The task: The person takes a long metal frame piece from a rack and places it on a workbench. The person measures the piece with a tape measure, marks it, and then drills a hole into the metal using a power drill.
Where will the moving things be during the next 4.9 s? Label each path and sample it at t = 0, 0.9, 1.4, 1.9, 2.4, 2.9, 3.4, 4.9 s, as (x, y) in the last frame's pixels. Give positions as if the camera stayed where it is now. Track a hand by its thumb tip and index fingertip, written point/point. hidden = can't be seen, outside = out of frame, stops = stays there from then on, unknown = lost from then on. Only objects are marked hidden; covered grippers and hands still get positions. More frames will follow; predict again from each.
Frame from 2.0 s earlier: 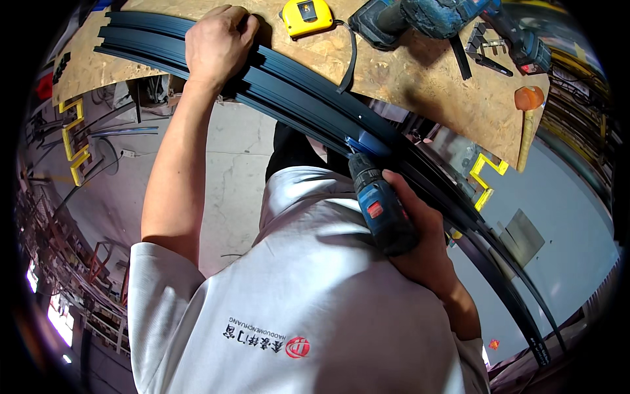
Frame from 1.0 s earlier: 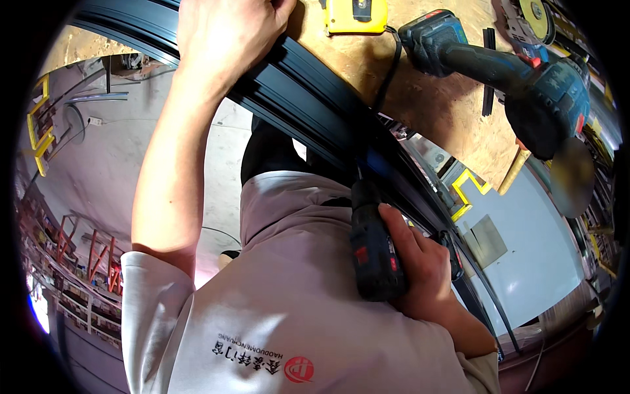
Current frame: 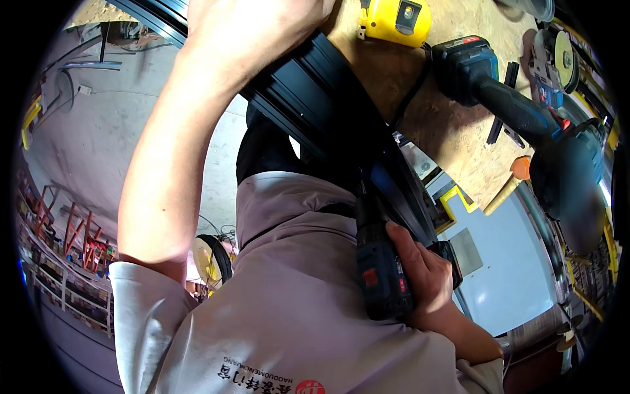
long dark metal frame piece: (323, 108) (330, 113) (343, 123) (335, 115) (336, 113) (337, 113) (335, 115) (352, 145)
blue cordless drill with thin bit: (384, 266) (420, 277) (421, 248) (415, 252) (416, 252) (415, 251) (413, 251) (531, 226)
left hand: outside outside outside outside outside (344, 8)/(308, 1) outside outside
right hand: (379, 274)/(396, 220) (411, 291)/(433, 235) (405, 260)/(436, 211) (401, 264)/(426, 208) (407, 261)/(428, 203) (402, 263)/(428, 200) (408, 263)/(425, 206) (517, 211)/(538, 210)

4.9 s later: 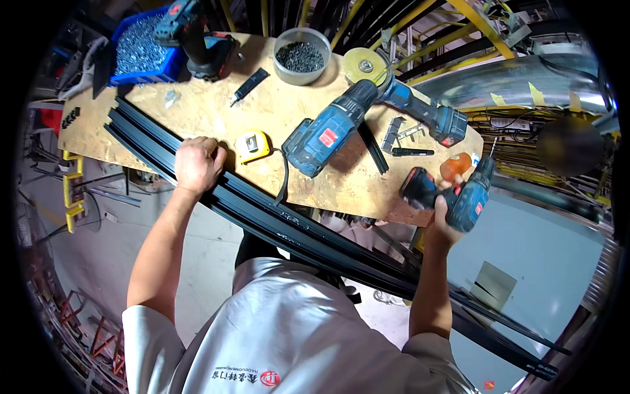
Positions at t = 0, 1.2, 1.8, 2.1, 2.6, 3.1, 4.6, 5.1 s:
long dark metal frame piece: (276, 222) (223, 152) (243, 178) (263, 201) (266, 209) (258, 208) (250, 206) (247, 199)
blue cordless drill with thin bit: (461, 199) (446, 186) stops
blue cordless drill with long thick bit: (192, 37) (219, 31) (207, 302) (318, 299) (316, 287) (300, 288) (302, 254) (328, 292)
left hand: (221, 148)/(212, 153) (243, 150)/(240, 152) (229, 154)/(225, 156) (229, 142)/(222, 147) (225, 140)/(217, 145) (226, 143)/(216, 149) (219, 143)/(212, 147) (227, 146)/(219, 153)
right hand: (442, 199)/(464, 181) (204, 39)/(216, 31) (220, 304)/(225, 220) (319, 310)/(326, 269) (318, 302)/(320, 263) (308, 304)/(302, 262) (307, 276)/(303, 224) (310, 338)/(345, 246)

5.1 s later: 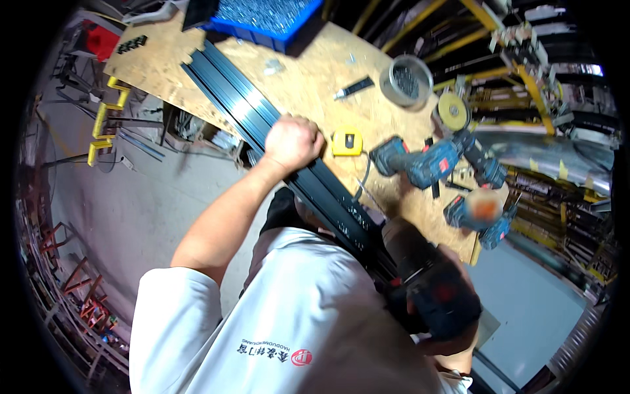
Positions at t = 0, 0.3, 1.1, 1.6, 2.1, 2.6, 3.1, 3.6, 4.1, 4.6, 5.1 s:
long dark metal frame piece: (320, 189) (313, 177) (299, 150) (350, 203) (392, 258) stops
blue cordless drill with long thick bit: (428, 281) (443, 117) (340, 28) (343, 77) stops
left hand: (320, 134)/(308, 138) (324, 136)/(313, 138) (329, 139)/(317, 140) (306, 122)/(294, 119) (359, 272)/(357, 272) (380, 352)/(382, 350) (273, 319)/(261, 315) (288, 361)/(285, 356) (313, 317)/(308, 313) (377, 367)/(382, 360) (395, 342)/(392, 344)
right hand: (420, 314)/(435, 249) (547, 174)/(459, 63) (353, 22)/(364, 25) (339, 277)/(346, 268) (336, 336)/(332, 331) (354, 365)/(352, 360) (365, 327)/(365, 324) (378, 306)/(377, 303) (367, 342)/(367, 342) (385, 383)/(383, 381) (393, 365)/(411, 352)

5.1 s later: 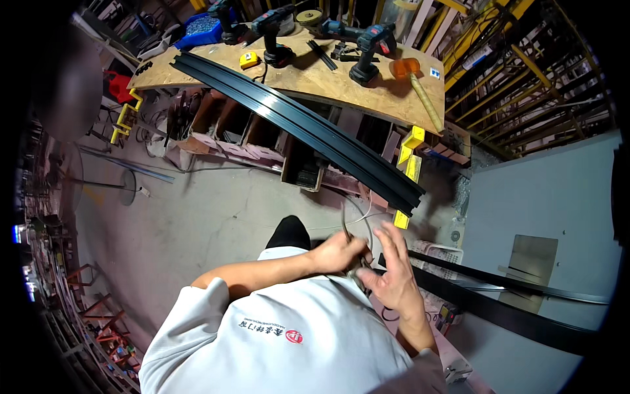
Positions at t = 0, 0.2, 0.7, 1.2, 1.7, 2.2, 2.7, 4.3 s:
long dark metal frame piece: (300, 123) (300, 123) (300, 123) (263, 114) (256, 106) (263, 109) (286, 142) (311, 128)
air blow gun with coiled hose: (356, 258) (359, 242) (406, 224) (382, 193) (349, 164) (355, 175) (393, 227) (415, 374)
left hand: (364, 242)/(368, 255) (352, 205)/(362, 228) (288, 149)/(291, 159) (256, 113)/(266, 116) (262, 115)/(269, 119) (262, 119)/(269, 124) (240, 117)/(250, 118) (251, 105)/(257, 109)
right hand: (360, 270)/(379, 230) (359, 270)/(378, 237) (415, 249)/(415, 228) (394, 206)/(389, 187) (362, 173)/(359, 172) (368, 191)/(364, 181) (398, 248)/(403, 228) (402, 372)/(411, 372)

